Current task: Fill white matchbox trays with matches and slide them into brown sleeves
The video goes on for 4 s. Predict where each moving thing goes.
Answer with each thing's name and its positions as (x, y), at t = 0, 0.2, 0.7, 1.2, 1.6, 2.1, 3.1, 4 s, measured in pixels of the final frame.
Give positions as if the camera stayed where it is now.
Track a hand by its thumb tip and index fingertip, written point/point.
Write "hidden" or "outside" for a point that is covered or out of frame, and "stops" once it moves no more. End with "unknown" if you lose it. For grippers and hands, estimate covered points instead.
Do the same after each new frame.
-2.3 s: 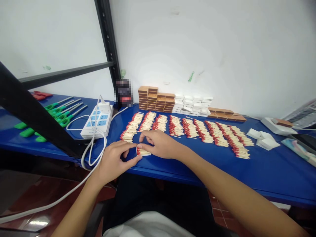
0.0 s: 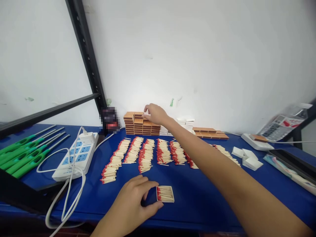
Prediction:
brown matchbox sleeve: (139, 114) (139, 114) (141, 111) (183, 179) (183, 186) (178, 193) (203, 139) (229, 132)
left hand: (160, 204)/(160, 189) (160, 204)/(161, 188) (161, 203)/(160, 188) (159, 198)/(159, 187) (158, 196)/(157, 186) (158, 202)/(159, 190) (162, 212)/(159, 191) (159, 204)/(160, 200)
right hand: (143, 116)/(145, 113) (140, 117)/(142, 112) (143, 111)/(145, 111) (190, 185)/(187, 184) (183, 190)/(179, 178) (179, 202)/(175, 184) (201, 142)/(201, 134) (224, 133)/(226, 131)

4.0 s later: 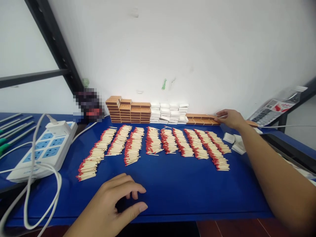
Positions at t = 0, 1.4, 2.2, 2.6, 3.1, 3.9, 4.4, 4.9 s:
brown matchbox sleeve: (221, 118) (215, 122) stops
white matchbox tray: hidden (171, 140) (130, 189) stops
pinch of red-tipped matches: hidden hidden hidden hidden (140, 161) (144, 171) (144, 170) (144, 168)
left hand: (144, 200)/(146, 195) (145, 198)/(146, 189) (131, 198)/(127, 185) (131, 205)/(124, 188) (129, 201)/(124, 191) stops
right hand: (215, 119)/(217, 117) (174, 146)/(175, 145) (135, 163)/(137, 161) (138, 160)/(139, 159) (143, 160)/(147, 162) (147, 168)/(150, 173) (148, 168)/(150, 170) (148, 168)/(148, 165)

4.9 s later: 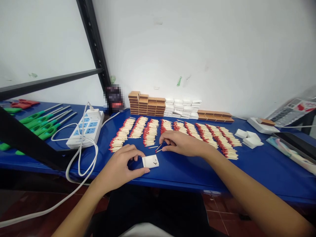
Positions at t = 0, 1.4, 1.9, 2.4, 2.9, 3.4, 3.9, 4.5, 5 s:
white matchbox tray: (151, 161) (150, 160) (153, 160) (151, 158) (148, 155) (151, 158) stops
pinch of red-tipped matches: (159, 149) (153, 164) hidden hidden hidden hidden hidden hidden hidden
red-tipped match: (154, 147) (154, 147) (154, 147) (150, 147) (149, 156) hidden hidden hidden hidden
left hand: (148, 168)/(144, 161) (149, 166)/(145, 160) (149, 167)/(146, 161) (148, 165)/(145, 158) (147, 160)/(142, 155) stops
right hand: (162, 149)/(163, 147) (157, 160)/(158, 163) (156, 147)/(158, 149) (154, 146)/(154, 148) (155, 151)/(156, 154) (154, 144)/(154, 146) (155, 144)/(155, 145) (156, 145)/(157, 147) (155, 145)/(157, 147)

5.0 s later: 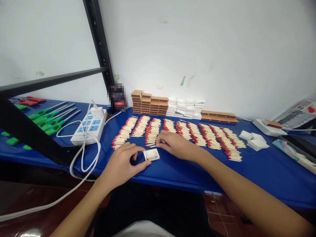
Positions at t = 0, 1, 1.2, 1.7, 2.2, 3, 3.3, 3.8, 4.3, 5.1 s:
pinch of red-tipped matches: (153, 145) (151, 148) (150, 146) (150, 152) hidden hidden hidden hidden hidden hidden
pinch of red-tipped matches: hidden hidden hidden hidden hidden (151, 144) (150, 145) (150, 145) (151, 154) hidden
right hand: (157, 144)/(159, 147) (154, 146)/(154, 147) (153, 145)/(154, 147) (154, 149)/(155, 151) (154, 144)/(155, 147) (155, 144)/(156, 146) (156, 145)/(156, 147) (155, 145)/(156, 146) (154, 151)/(155, 154) (156, 143)/(156, 146)

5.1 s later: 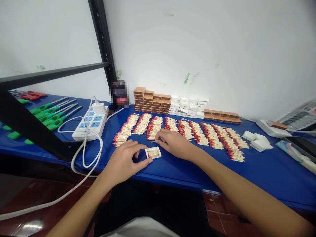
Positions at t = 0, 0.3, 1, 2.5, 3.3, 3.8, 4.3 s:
pinch of red-tipped matches: (153, 140) (152, 141) (153, 149) hidden hidden hidden hidden

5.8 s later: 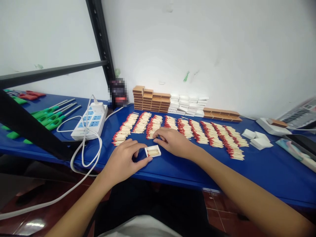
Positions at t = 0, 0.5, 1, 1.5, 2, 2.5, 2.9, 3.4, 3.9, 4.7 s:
pinch of red-tipped matches: hidden (150, 139) (152, 140) (152, 141) (152, 141) (152, 150) hidden hidden hidden hidden
right hand: (155, 140)/(154, 140) (154, 140)/(154, 141) (156, 140)/(157, 141) (157, 139)/(158, 141) (158, 139)/(158, 141) (153, 148)/(155, 150) (155, 141)/(152, 140) (155, 139)/(153, 139) (155, 140)/(156, 141) (154, 141)/(152, 141)

